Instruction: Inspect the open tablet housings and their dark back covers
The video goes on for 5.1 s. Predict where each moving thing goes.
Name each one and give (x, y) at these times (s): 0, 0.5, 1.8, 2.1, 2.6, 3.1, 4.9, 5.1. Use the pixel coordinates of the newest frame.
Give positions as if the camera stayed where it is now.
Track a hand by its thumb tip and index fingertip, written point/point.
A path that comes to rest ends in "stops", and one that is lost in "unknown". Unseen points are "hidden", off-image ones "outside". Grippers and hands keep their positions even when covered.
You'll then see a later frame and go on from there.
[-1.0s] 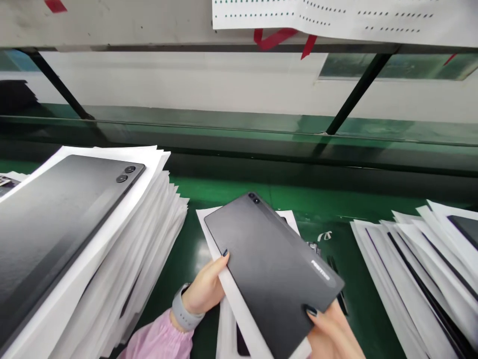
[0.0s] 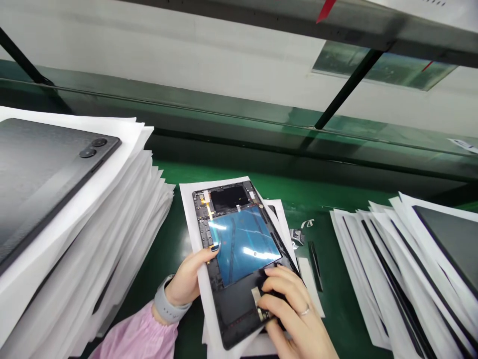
dark tablet housing with blue inner film: (243, 257) (249, 266) (262, 276) (262, 280) (263, 281) (263, 280) (240, 237) (240, 241)
white protective sheet: (233, 264) (244, 270) (264, 268) (267, 268) (267, 269) (267, 269) (224, 251) (224, 255)
black tweezers: (315, 265) hidden hidden hidden hidden hidden hidden (253, 338)
left hand: (220, 246)/(224, 251) (217, 252)/(224, 252) (213, 247)/(231, 245) (210, 253)/(224, 252) (211, 250)/(213, 257) (214, 254)/(212, 258) (211, 279)/(229, 269) (215, 284)/(233, 274)
right hand: (279, 305)/(258, 305) (311, 268)/(299, 259) (310, 286)/(297, 261) (315, 299)/(301, 271) (319, 304)/(304, 275) (325, 304)/(303, 274) unknown

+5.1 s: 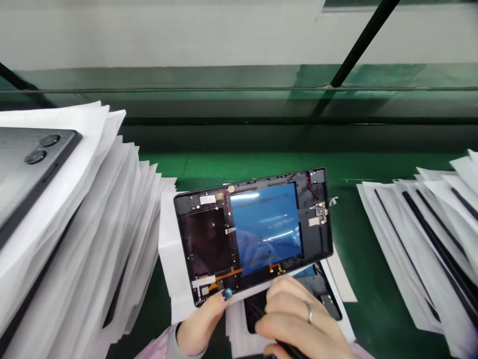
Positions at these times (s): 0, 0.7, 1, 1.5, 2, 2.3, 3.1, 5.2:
dark tablet housing with blue inner film: (254, 234) (254, 236) (253, 236) (252, 236) (252, 238) (254, 238) (250, 236) (277, 310)
white protective sheet: (238, 251) (232, 249) (234, 250) (234, 249) (233, 251) (234, 250) (236, 250) (266, 300)
black tweezers: (280, 337) (281, 321) (281, 323) (279, 327) (278, 327) (275, 328) (290, 332) (352, 250)
left hand: (231, 286)/(249, 271) (226, 291)/(237, 283) (227, 290)/(236, 279) (227, 288)/(238, 287) (224, 291)/(236, 287) (230, 290)/(242, 288) (219, 271)/(232, 252) (216, 297)/(231, 286)
right hand: (264, 326)/(256, 337) (263, 303)/(252, 315) (262, 305)/(250, 316) (262, 307)/(249, 315) (262, 309)/(248, 317) (261, 309)/(247, 318) (285, 319)/(267, 324) unknown

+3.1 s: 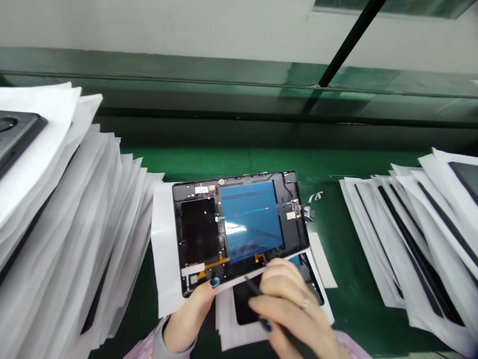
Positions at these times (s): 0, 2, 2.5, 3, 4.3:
dark tablet housing with blue inner film: (240, 230) (266, 300) (267, 303) (278, 284) (272, 254)
white protective sheet: (226, 244) (256, 291) (258, 293) (283, 282) (274, 254)
black tweezers: (278, 319) (335, 240) stops
left hand: (209, 266)/(223, 247) (206, 292)/(221, 280) (199, 280)/(219, 276) unknown

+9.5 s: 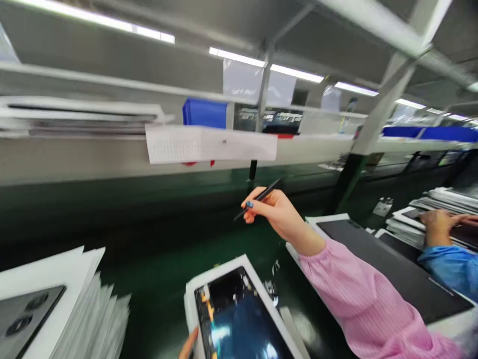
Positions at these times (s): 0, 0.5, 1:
black tweezers: (258, 199) (223, 313) (223, 315)
right hand: (244, 203)/(244, 207) (206, 333)/(214, 333) (206, 334)/(214, 335)

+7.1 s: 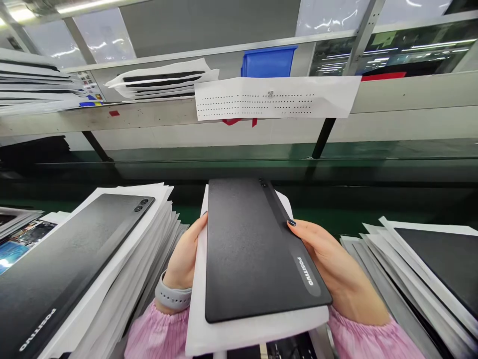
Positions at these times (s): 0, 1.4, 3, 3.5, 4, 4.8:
dark tablet housing with blue inner film: (255, 249) (251, 252) (246, 283) (254, 282) (243, 251) (233, 222)
white protective sheet: (252, 267) (236, 256) (257, 277) (263, 277) (247, 258) (230, 239)
left hand: (210, 215)/(231, 209) (230, 224)/(243, 220) (223, 253)/(223, 237) unknown
right hand: (284, 223)/(278, 234) (253, 240)/(246, 234) (357, 295)/(357, 301) (354, 302)/(382, 306) (315, 221)/(316, 226) (277, 226)/(273, 214)

